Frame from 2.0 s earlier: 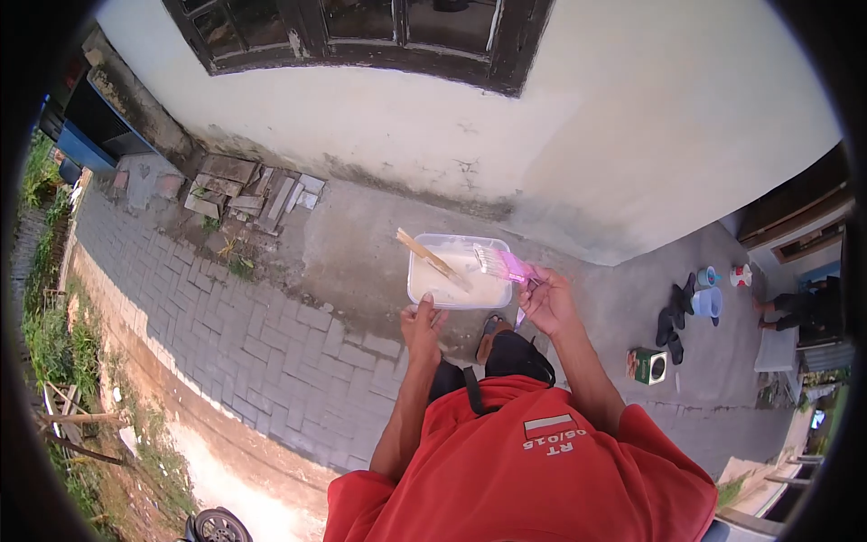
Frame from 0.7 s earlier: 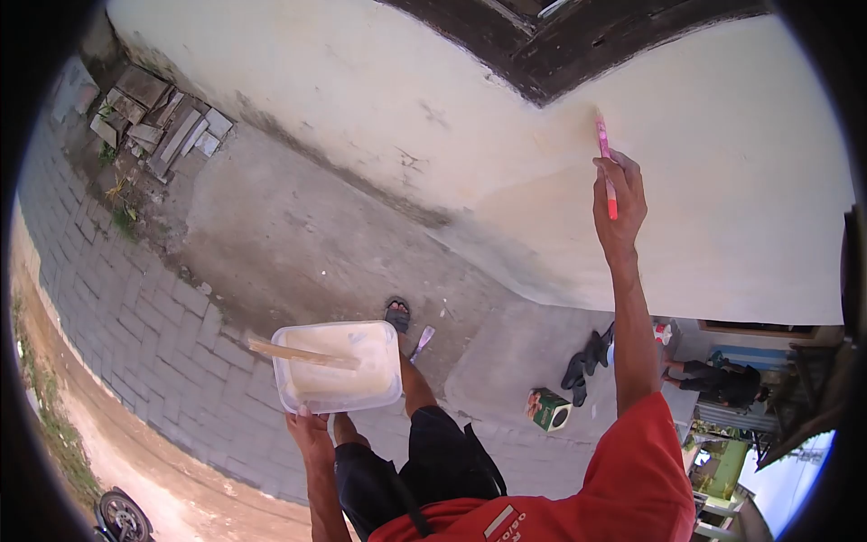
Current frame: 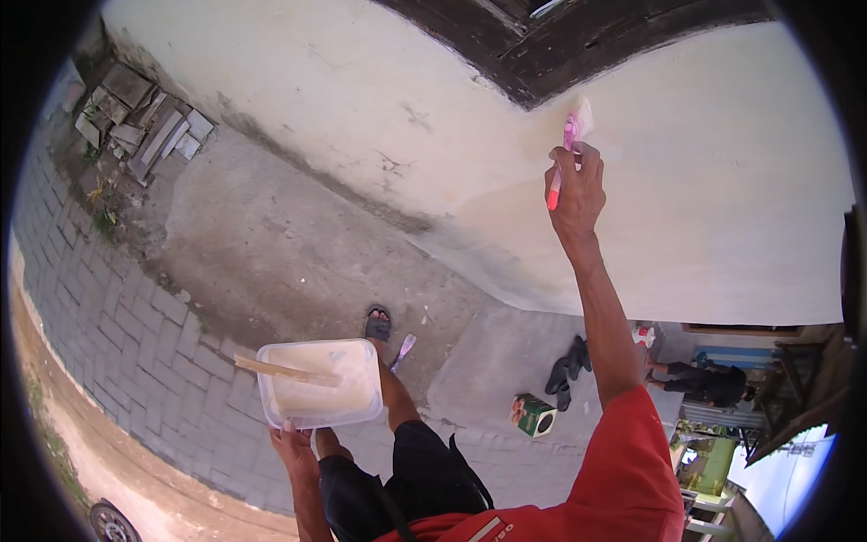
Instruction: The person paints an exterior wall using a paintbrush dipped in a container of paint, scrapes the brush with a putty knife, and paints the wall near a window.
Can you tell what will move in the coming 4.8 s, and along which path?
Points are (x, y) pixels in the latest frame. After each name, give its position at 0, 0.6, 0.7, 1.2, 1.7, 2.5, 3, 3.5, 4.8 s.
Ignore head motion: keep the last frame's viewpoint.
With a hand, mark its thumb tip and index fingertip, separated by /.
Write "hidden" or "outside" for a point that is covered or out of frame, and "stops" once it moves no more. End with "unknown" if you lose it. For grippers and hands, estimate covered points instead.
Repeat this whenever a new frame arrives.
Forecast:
pink paintbrush: (569, 146) (568, 145) (556, 143) (498, 158) (547, 141) (503, 203) (548, 197) (614, 175) (565, 183)
right hand: (556, 168)/(555, 152) (558, 160)/(566, 150) (547, 156)/(555, 146) (491, 169)/(497, 155) (541, 154)/(545, 146) (506, 223)/(497, 215) (548, 222)/(537, 207) (599, 204)/(594, 186) (569, 207)/(559, 193)

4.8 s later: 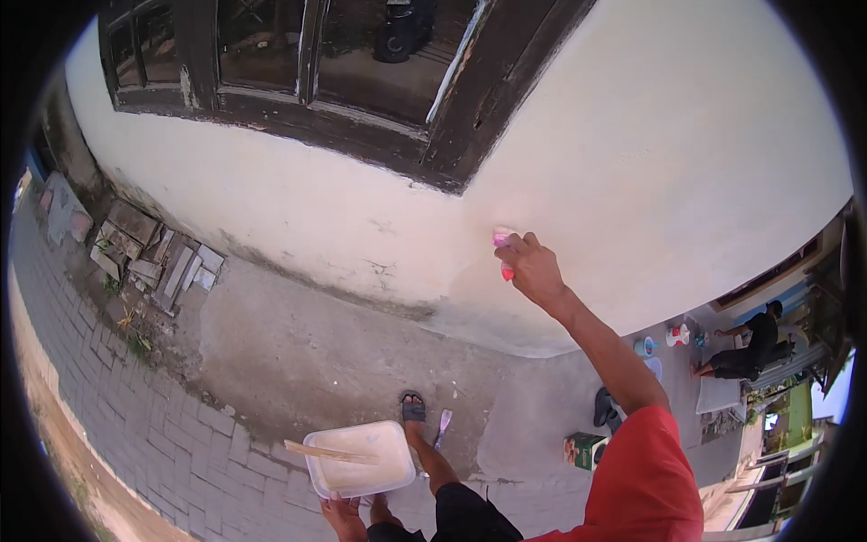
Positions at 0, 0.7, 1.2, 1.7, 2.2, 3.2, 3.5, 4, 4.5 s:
pink paintbrush: (504, 245) (687, 29) (550, 234) (386, 514) (387, 511) (659, 41) (615, 85) outside outside
clear plastic paint container with wooden stir stick: (359, 459) (329, 461) (336, 436) (379, 468) (380, 481) (379, 424) (382, 420) (370, 424) (365, 424)
left hand: (328, 497)/(326, 479) (306, 500)/(307, 486) (296, 478)/(296, 460) (333, 499)/(331, 490) (337, 514)/(338, 502) (337, 468)/(335, 451) (341, 462)/(338, 452) (332, 469)/(331, 455) (326, 469)/(325, 460)
right hand: (514, 263)/(501, 256) (691, 35)/(692, 29) (563, 241)/(552, 218) (402, 526)/(384, 504) (390, 518)/(383, 491) (669, 53)/(669, 44) (618, 92)/(619, 80) outside outside

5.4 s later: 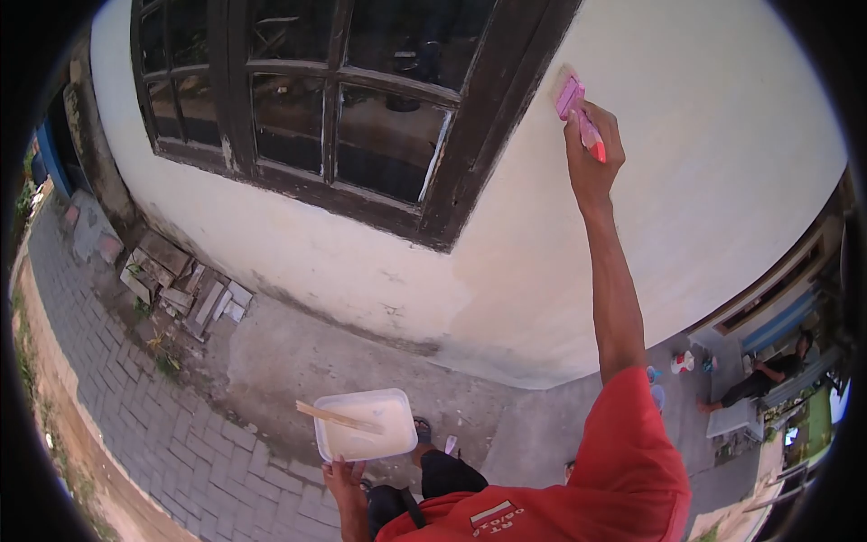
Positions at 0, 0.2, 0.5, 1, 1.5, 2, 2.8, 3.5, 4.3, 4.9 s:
pink paintbrush: (574, 104) (529, 175) (583, 79) (548, 141) (611, 33) (636, 4) (652, 166) (452, 508) outside outside
clear plastic paint container with wooden stir stick: (364, 425) (364, 425) (360, 422) (359, 421) (356, 419) (353, 430) (371, 430) (410, 489) outside outside
left hand: (334, 457)/(335, 449) (333, 456)/(335, 449) (330, 453)/(332, 451) (329, 452)/(330, 445) (326, 454)/(329, 445) (322, 461)/(325, 451) (333, 461)/(338, 447) (371, 502)/(375, 489) outside outside
right hand: (575, 117)/(583, 104) (530, 180)/(534, 168) (583, 82)/(586, 77) (547, 141)/(553, 132) (604, 37)/(614, 30) (637, 20)/(633, 12) (660, 182)/(651, 170) (459, 514)/(458, 496) outside outside

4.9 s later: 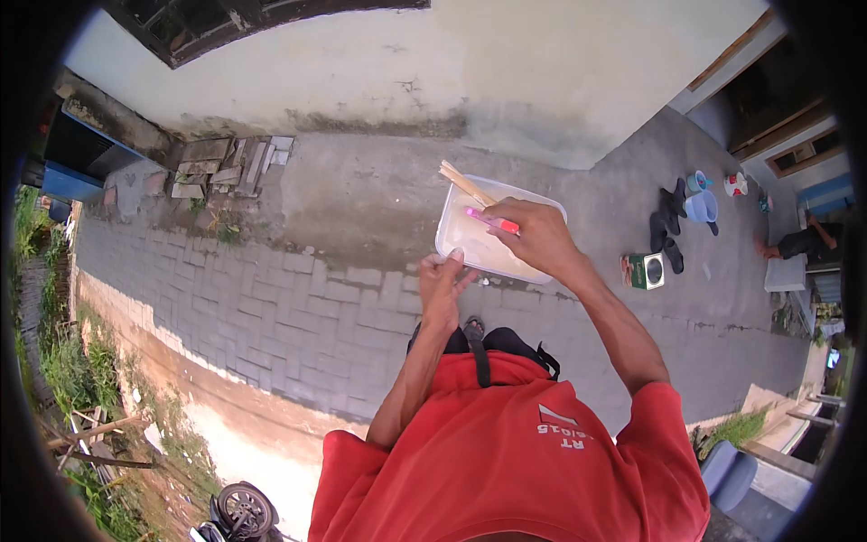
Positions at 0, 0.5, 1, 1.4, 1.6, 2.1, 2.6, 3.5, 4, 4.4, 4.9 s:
pink paintbrush: (488, 220) (465, 155) (501, 90) outside outside hidden hidden outside hidden hidden outside
clear plastic paint container with wooden stir stick: (497, 230) (472, 163) (468, 107) (467, 68) (458, 73) (440, 84) (444, 77) (446, 78) (449, 68) (442, 73) (430, 78)
left hand: (454, 251)/(449, 253) (435, 178)/(428, 190) (427, 116)/(429, 128) (431, 76)/(437, 86) (421, 82)/(427, 91) (408, 99)/(414, 107) (411, 89)/(417, 100) (414, 92)/(419, 99) (421, 83)/(427, 88) (413, 87)/(418, 93) (400, 90)/(407, 99)
right hand: (497, 230)/(489, 216) (475, 154)/(472, 146) (528, 81)/(523, 85) outside outside unknown

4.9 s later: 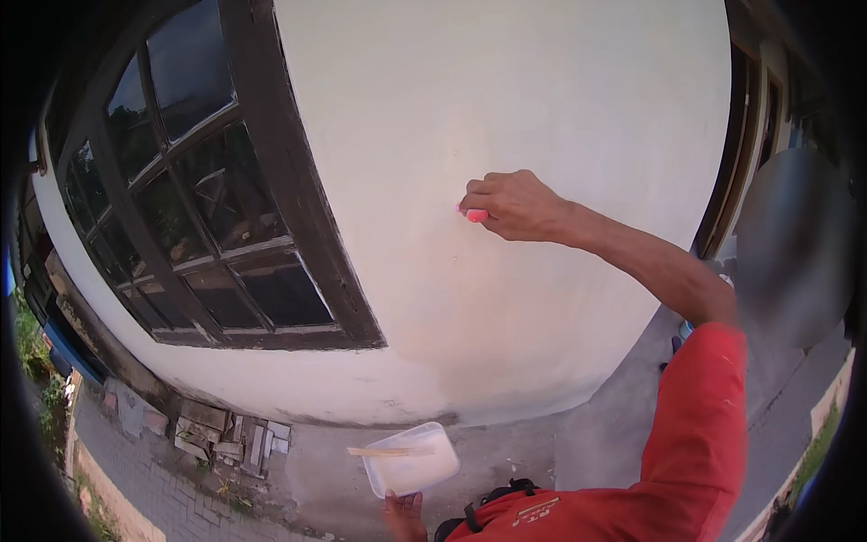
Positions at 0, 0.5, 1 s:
pink paintbrush: (469, 211) (507, 263) (530, 247)
right hand: (480, 212)/(477, 213) (520, 267)/(510, 266) (540, 258)/(531, 259)

